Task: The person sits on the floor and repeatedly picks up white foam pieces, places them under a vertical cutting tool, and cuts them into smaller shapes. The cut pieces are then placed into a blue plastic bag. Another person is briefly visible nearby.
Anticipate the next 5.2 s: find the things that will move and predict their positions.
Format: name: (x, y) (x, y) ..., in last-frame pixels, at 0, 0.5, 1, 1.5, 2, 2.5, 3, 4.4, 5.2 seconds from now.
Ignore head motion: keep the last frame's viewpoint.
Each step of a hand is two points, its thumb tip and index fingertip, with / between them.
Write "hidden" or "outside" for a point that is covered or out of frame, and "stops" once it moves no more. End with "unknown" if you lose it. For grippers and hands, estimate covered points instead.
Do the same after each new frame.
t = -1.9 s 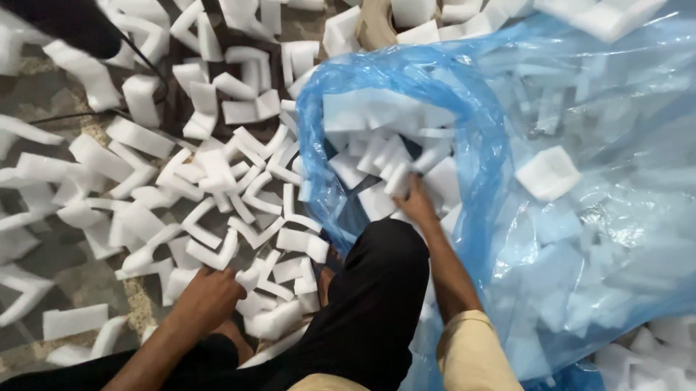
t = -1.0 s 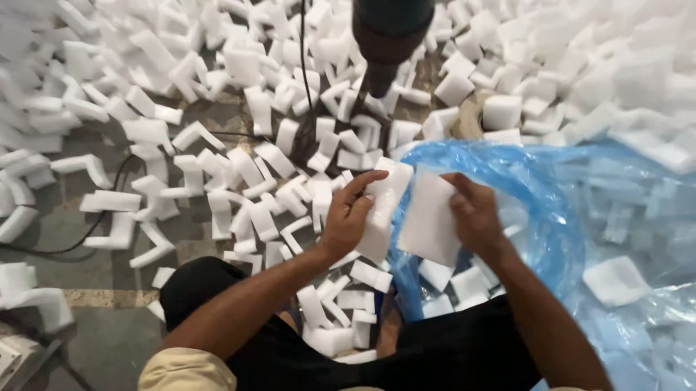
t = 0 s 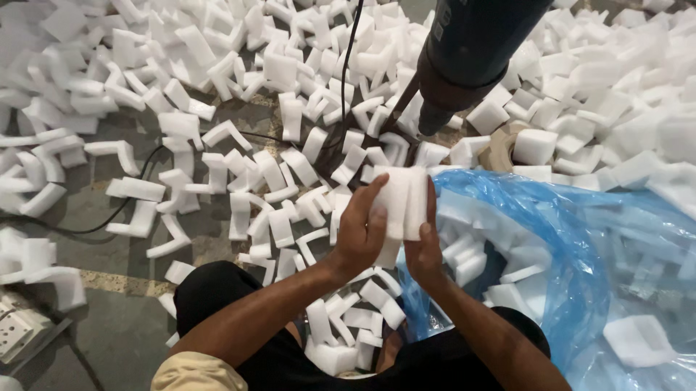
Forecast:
L-shaped white foam piece: (391, 209) (393, 152) (382, 221) (387, 206) (392, 119) (374, 202) hidden hidden hidden
flat white foam square: (415, 203) (423, 138) (407, 208) (410, 207) (417, 137) (386, 202) hidden hidden hidden
L-shaped white foam piece: hidden hidden hidden hidden hidden hidden hidden (386, 224) (388, 149)
flat white foam square: hidden hidden hidden hidden hidden hidden hidden (409, 220) (424, 140)
left hand: (380, 208)/(384, 176) (381, 116)/(390, 88) (382, 208)/(395, 174) (389, 198)/(377, 156) (391, 94)/(380, 60) (376, 185)/(370, 164) (363, 247)/(362, 238) (379, 218)/(389, 194) (376, 117)/(386, 89)
right hand: (427, 223)/(426, 182) (440, 139)/(427, 120) (391, 249)/(430, 175) (411, 223)/(416, 181) (452, 128)/(408, 113) (364, 235)/(408, 174) (640, 206)/(618, 199) (423, 220)/(428, 201) (441, 145)/(416, 128)

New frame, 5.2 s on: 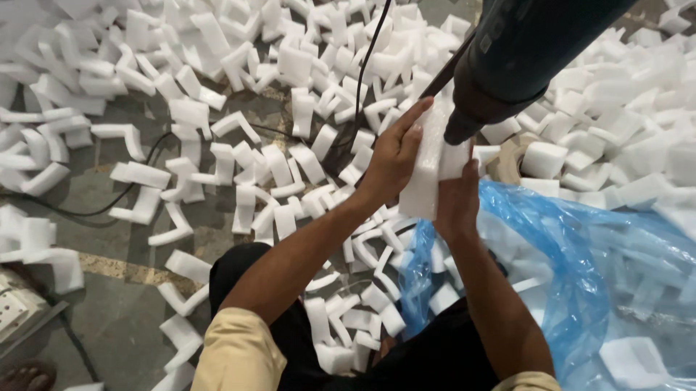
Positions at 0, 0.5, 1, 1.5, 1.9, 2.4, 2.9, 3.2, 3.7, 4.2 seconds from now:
L-shaped white foam piece: (424, 163) (402, 243) (405, 222) (431, 143) (416, 175) (441, 236) hidden hidden hidden hidden
flat white foam square: (455, 155) (425, 235) (425, 226) (457, 164) (428, 175) (455, 230) hidden hidden hidden hidden
L-shaped white foam piece: hidden hidden hidden hidden hidden hidden hidden hidden (446, 239) (433, 224)
flat white foam square: hidden hidden hidden hidden hidden hidden hidden hidden (530, 249) (450, 222)
left hand: (416, 130)/(428, 103) (409, 214)/(423, 190) (407, 205)/(406, 175) (423, 109)/(423, 84) (406, 154)/(412, 134) (408, 218)/(406, 207) (361, 257)/(358, 255) (365, 264)/(362, 261) (440, 251)/(452, 226) (425, 220)/(432, 187)
right hand: (473, 162)/(447, 142) (407, 270)/(457, 202) (421, 258)/(440, 204) (481, 161)/(443, 137) (418, 207)/(441, 169) (480, 253)/(484, 239) (490, 272)/(496, 266) (452, 271)/(474, 244) (548, 259)/(557, 240) (484, 202)/(486, 191)

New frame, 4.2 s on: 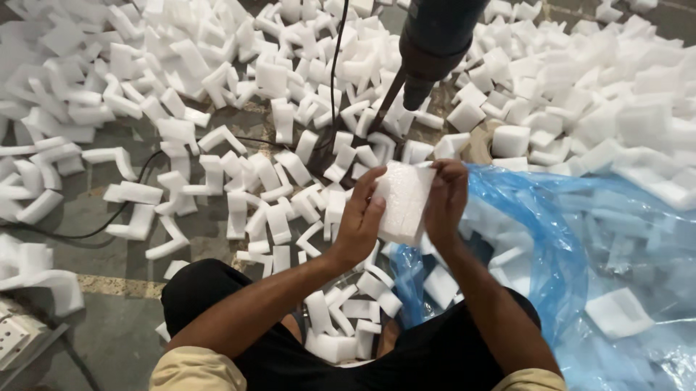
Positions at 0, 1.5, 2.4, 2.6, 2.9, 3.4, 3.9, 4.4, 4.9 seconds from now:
L-shaped white foam piece: (389, 203) (383, 202) (372, 145) (369, 179) (404, 206) hidden hidden hidden hidden
flat white foam square: (409, 202) (402, 196) (389, 144) (383, 178) (416, 200) hidden hidden hidden hidden
L-shaped white foam piece: hidden hidden hidden hidden hidden (334, 201) (374, 196) (394, 209) (379, 209)
flat white foam square: hidden hidden hidden hidden hidden hidden (460, 265) (425, 229) (399, 213)
left hand: (381, 200)/(384, 169) (384, 211)/(379, 166) (367, 129)/(364, 106) (374, 169)/(368, 145) (383, 200)/(381, 180) (322, 213)/(325, 195) (368, 226)/(365, 208) (382, 217)/(392, 195) (372, 204)/(379, 182)
right hand: (437, 179)/(439, 169) (392, 228)/(416, 167) (401, 159)/(397, 135) (369, 213)/(399, 160) (438, 226)/(435, 197) (464, 269)/(466, 259) (463, 272)/(482, 257) (450, 197)/(432, 182) (420, 195)/(422, 175)

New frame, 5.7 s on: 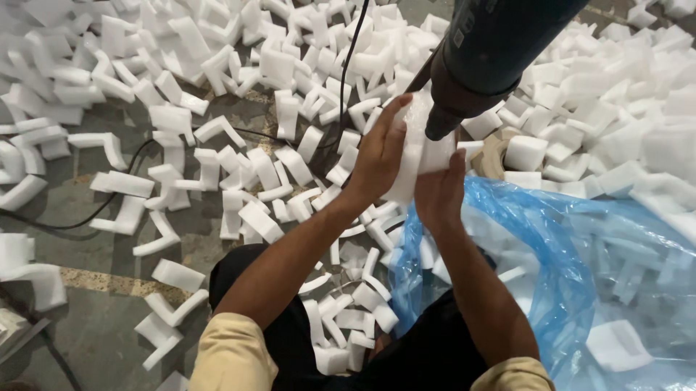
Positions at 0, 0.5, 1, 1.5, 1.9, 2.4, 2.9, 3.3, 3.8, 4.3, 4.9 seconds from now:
L-shaped white foam piece: (407, 152) (392, 210) (398, 201) (399, 131) (388, 189) hidden hidden hidden hidden hidden hidden
flat white foam square: (436, 150) (412, 211) (422, 204) (423, 143) (402, 189) hidden hidden hidden hidden hidden hidden
L-shaped white foam piece: hidden hidden hidden hidden hidden hidden hidden (419, 217) (406, 209) (399, 199) (411, 163)
flat white foam square: hidden hidden hidden hidden hidden hidden (479, 333) (525, 257) (429, 211) (426, 186) (427, 161)
left hand: (401, 123)/(407, 95) (394, 219)/(398, 185) (400, 191)/(395, 158) (398, 117)/(393, 90) (392, 180)/(382, 153) (336, 270)/(346, 258) (334, 287)/(335, 273) (413, 230)/(419, 222) (392, 205)/(403, 179) (385, 181)/(402, 160) (393, 168)/(406, 138)
right hand: (458, 154)/(436, 131) (388, 255)/(424, 190) (431, 216)/(424, 183) (441, 148)/(419, 124) (376, 230)/(422, 169) outside (483, 320)/(510, 305) (514, 273)/(530, 265) (428, 242)/(441, 193) (446, 207)/(432, 178) (421, 197)/(435, 153)

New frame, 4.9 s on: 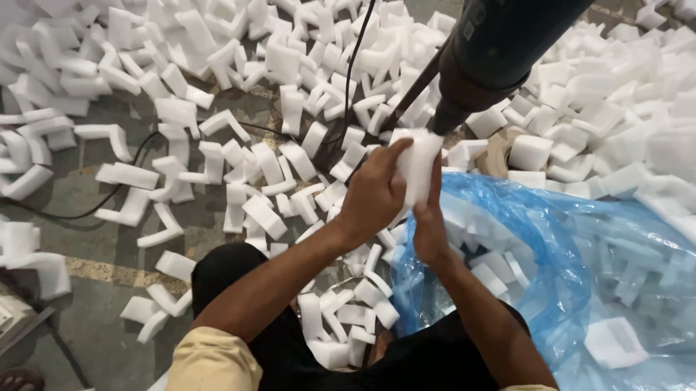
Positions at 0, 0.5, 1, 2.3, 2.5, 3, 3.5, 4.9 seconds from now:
L-shaped white foam piece: (411, 166) (405, 206) (409, 142) hidden hidden hidden hidden hidden
flat white foam square: (427, 165) (427, 202) (437, 151) hidden hidden hidden hidden hidden
L-shaped white foam piece: hidden hidden hidden hidden (380, 279) (421, 231) (386, 210) (394, 212)
left hand: (393, 171)/(406, 141) (405, 220)/(396, 169) (406, 126)/(402, 93) (370, 290)/(375, 281) (368, 283)/(378, 271) (408, 239)/(429, 221) (378, 200)/(387, 167) (394, 209)/(403, 164)
right hand: (421, 201)/(437, 156) (411, 233)/(443, 170) (461, 154)/(424, 137) (533, 314)/(532, 308) (463, 350)/(490, 332) (480, 326)/(503, 320) (414, 248)/(430, 196) (399, 239)/(444, 170)

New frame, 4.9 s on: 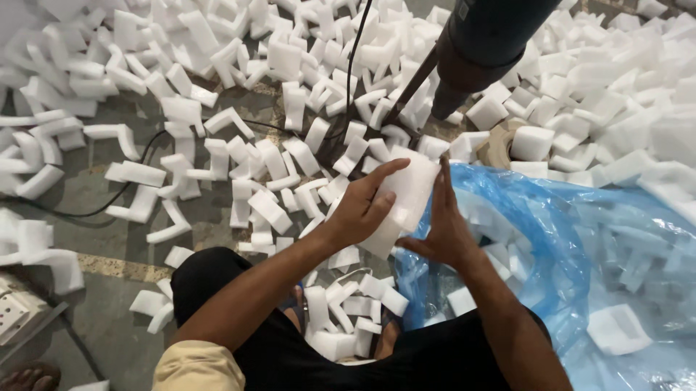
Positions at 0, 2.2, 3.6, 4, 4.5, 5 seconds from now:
L-shaped white foam piece: hidden hidden (404, 189) (406, 142) (400, 173) (393, 188)
flat white foam square: hidden hidden (428, 189) (437, 133) (421, 171) (416, 192)
left hand: (393, 201)/(401, 156) (324, 247)/(327, 230) (405, 199)/(398, 161) (397, 116)/(401, 90) (398, 174)/(403, 139) (397, 179)/(392, 140)
right hand: (399, 231)/(442, 161) (516, 275)/(519, 267) (438, 202)/(441, 168) (457, 140)/(427, 122) (414, 201)/(436, 148) (416, 210)/(429, 163)

